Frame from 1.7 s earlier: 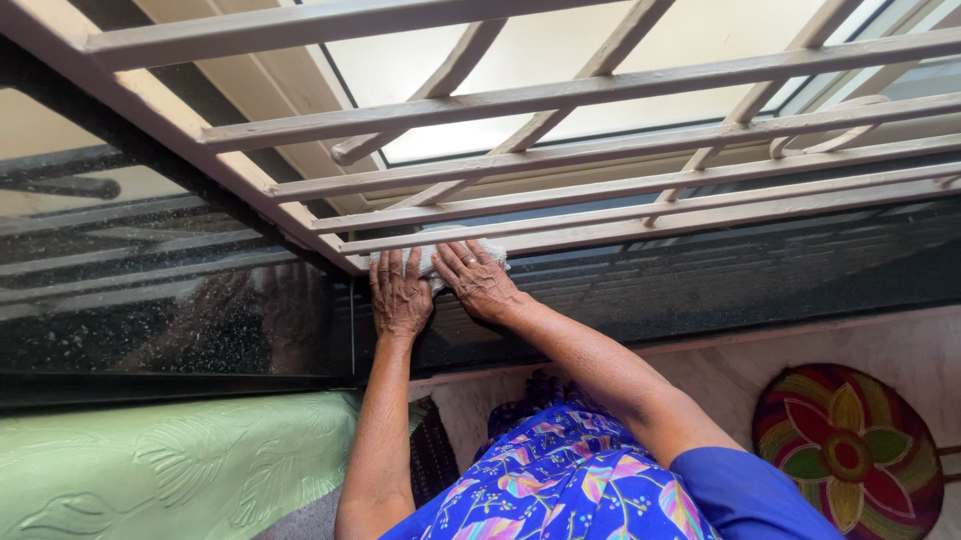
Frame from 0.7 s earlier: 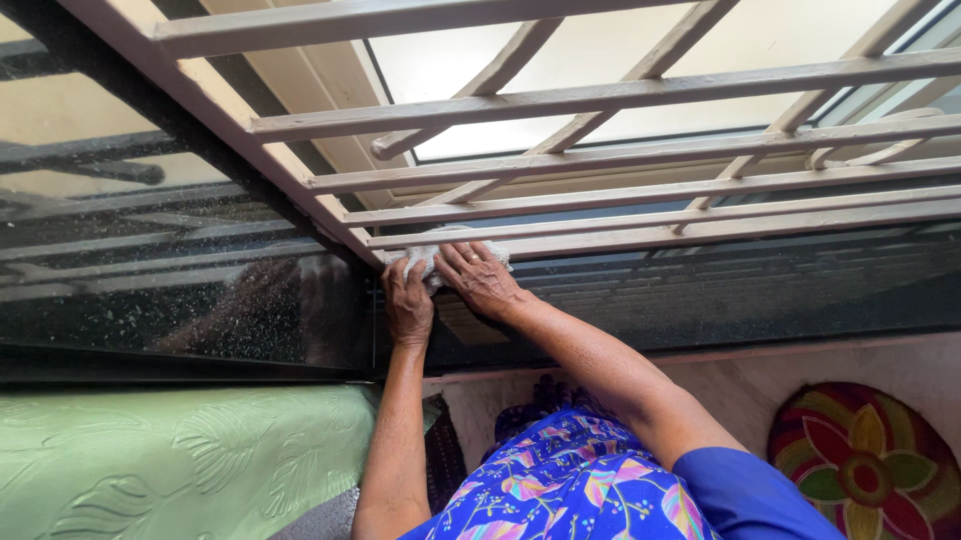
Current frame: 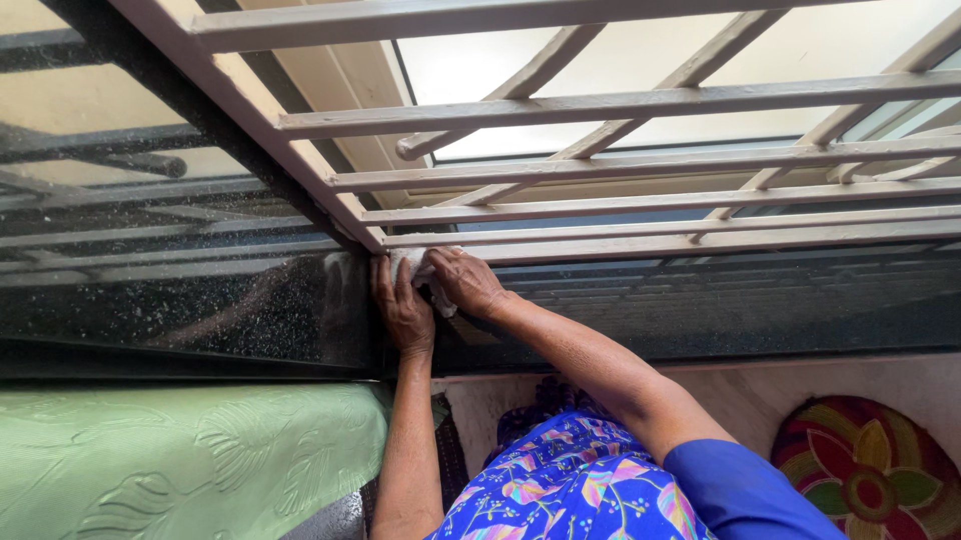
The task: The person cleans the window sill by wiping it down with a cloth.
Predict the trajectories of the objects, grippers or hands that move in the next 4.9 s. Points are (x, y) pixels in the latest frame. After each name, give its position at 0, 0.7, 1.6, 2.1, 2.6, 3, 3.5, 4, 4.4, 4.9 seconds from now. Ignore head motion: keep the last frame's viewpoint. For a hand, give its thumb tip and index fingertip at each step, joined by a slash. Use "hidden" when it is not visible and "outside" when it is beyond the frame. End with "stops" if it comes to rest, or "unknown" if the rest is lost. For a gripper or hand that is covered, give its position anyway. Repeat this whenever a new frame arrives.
white cloth: (420, 267) (434, 267) (426, 244) (422, 234) (427, 241) (431, 238) (439, 239) (444, 238) (453, 236) (479, 237)
left hand: (407, 278)/(404, 257) (416, 291)/(416, 270) (413, 270)/(392, 241) (415, 261)/(394, 225) (417, 256)/(403, 225) (432, 259)/(420, 231) (433, 246)/(427, 220) (442, 254)/(432, 223) (447, 256)/(439, 229) (464, 252)/(463, 221)
right hand: (438, 277)/(431, 262) (458, 289)/(443, 269) (460, 280)/(433, 260) (458, 258)/(433, 229) (466, 255)/(441, 228) (471, 255)/(444, 227) (473, 255)/(445, 227) (478, 257)/(452, 231) (488, 257)/(460, 232) (515, 256)/(489, 233)

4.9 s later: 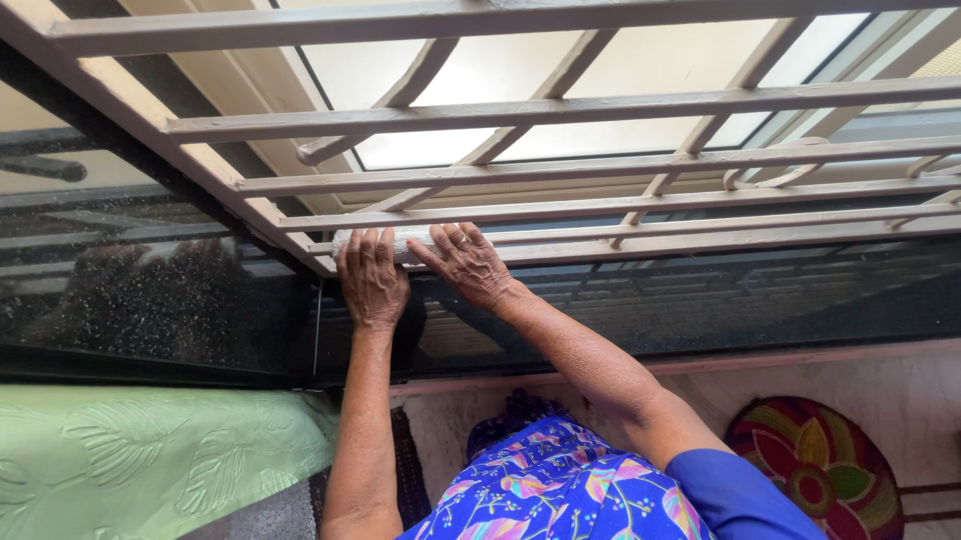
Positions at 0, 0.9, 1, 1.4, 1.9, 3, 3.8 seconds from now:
white cloth: (404, 243) (456, 241) (457, 241) (465, 243) (500, 239) (558, 238) (565, 238)
left hand: (393, 259)/(388, 228) (441, 259)/(437, 226) (441, 259)/(438, 225) (451, 265)/(446, 229) (484, 264)/(482, 225) (543, 271)/(545, 220) (549, 261)/(554, 223)
right hand: (439, 261)/(410, 238) (484, 256)/(472, 230) (486, 258)/(474, 231) (498, 257)/(479, 232) (533, 253)/(517, 227) (586, 251)/(574, 232) (599, 257)/(586, 233)

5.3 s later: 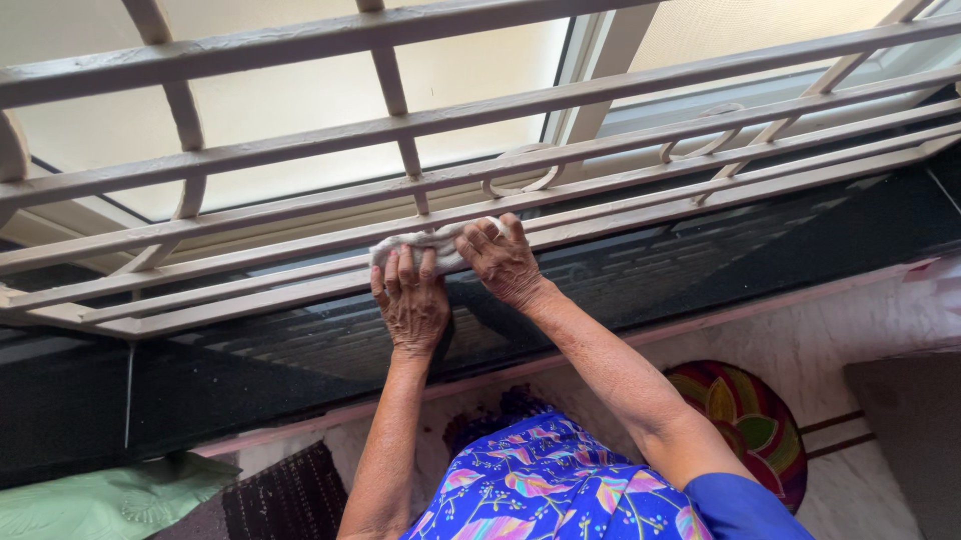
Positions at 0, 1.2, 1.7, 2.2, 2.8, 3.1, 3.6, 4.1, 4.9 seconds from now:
white cloth: (444, 246) (494, 236) (494, 238) (495, 235) (516, 230) (551, 223) (585, 217) (608, 214) (643, 205)
left hand: (438, 273)/(429, 248) (484, 261)/(467, 223) (483, 268)/(474, 230) (485, 269)/(475, 229) (510, 261)/(502, 222) (544, 254)/(538, 214) (574, 248)/(573, 208) (592, 244)/(597, 204) (627, 236)/(631, 195)
right hand: (466, 253)/(458, 238) (522, 256)/(502, 224) (528, 261)/(498, 225) (525, 258)/(500, 224) (549, 247)/(526, 218) (581, 240)/(562, 212) (613, 234)/(597, 205) (631, 230)/(618, 201) (665, 222)/(657, 192)

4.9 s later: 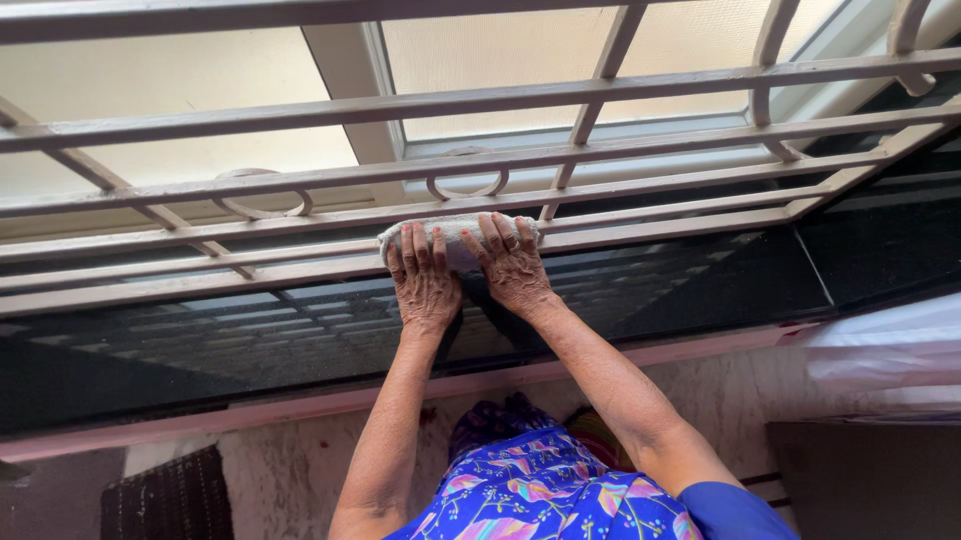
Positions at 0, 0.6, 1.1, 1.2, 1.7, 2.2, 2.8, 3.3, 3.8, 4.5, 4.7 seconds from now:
white cloth: (456, 241) (475, 236) (476, 238) (477, 238) (488, 236) (514, 234) (541, 230) (539, 229) (537, 229) (544, 229) (546, 229)
left hand: (446, 271)/(436, 230) (471, 252)/(457, 218) (467, 261)/(460, 220) (469, 259)/(460, 220) (479, 253)/(469, 219) (503, 255)/(493, 216) (523, 251)/(522, 212) (526, 245)/(524, 212) (520, 254)/(524, 214) (525, 251)/(527, 217) (527, 248)/(526, 215)
right hand: (485, 262)/(464, 230) (503, 241)/(487, 227) (510, 247)/(489, 230) (510, 247)/(496, 231) (512, 247)/(510, 238) (541, 254)/(533, 242) (564, 247)/(563, 223) (565, 241)/(557, 224) (561, 238)/(556, 223) (570, 239)/(567, 225) (567, 241)/(567, 227)

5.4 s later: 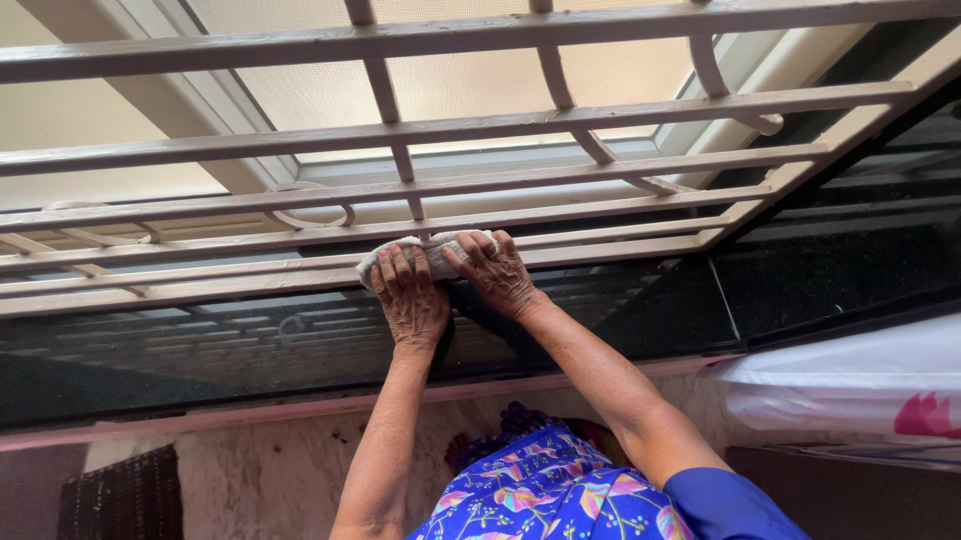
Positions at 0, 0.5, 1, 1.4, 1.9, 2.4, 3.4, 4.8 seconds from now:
white cloth: (435, 256) (479, 252) (508, 250) (539, 246) (574, 244) (618, 239) (652, 234) (664, 231)
left hand: (431, 279)/(415, 246) (467, 281)/(462, 240) (491, 270)/(496, 235) (520, 272)/(533, 234) (555, 270)/(571, 228) (597, 267)/(620, 225) (641, 266)/(662, 221) (647, 240)/(670, 229)
right hand: (465, 264)/(444, 249) (509, 258)/(490, 239) (537, 252)/(521, 236) (568, 252)/(553, 233) (604, 249)/(591, 228) (645, 246)/(636, 226) (683, 245)/(682, 217) (688, 249)/(683, 234)

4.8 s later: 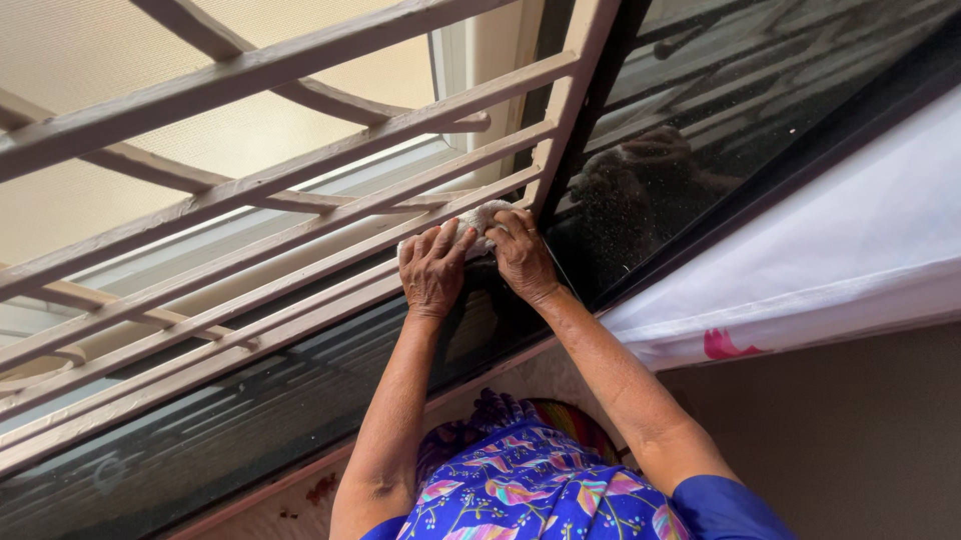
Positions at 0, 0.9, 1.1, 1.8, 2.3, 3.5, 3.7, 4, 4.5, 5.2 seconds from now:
white cloth: (470, 233) (466, 282) (502, 294) (556, 258) (561, 261) (574, 251) (575, 250) (579, 243) (584, 236) (593, 226)
left hand: (457, 247)/(472, 230) (458, 283)/(467, 264) (488, 312)/(494, 284) (559, 292)/(549, 247) (572, 291)/(554, 237) (583, 280)/(562, 220) (584, 279)/(563, 219) (588, 276)/(567, 212) (594, 269)/(574, 206) (603, 264)/(581, 194)
right hand: (501, 241)/(489, 230) (494, 299)/(494, 296) (521, 313)/(528, 313) (563, 309)/(577, 284) (549, 314)/(555, 300) (575, 282)/(585, 265) (575, 280)/(585, 266) (579, 271)/(589, 260) (586, 264)/(593, 253) (597, 259)/(608, 243)

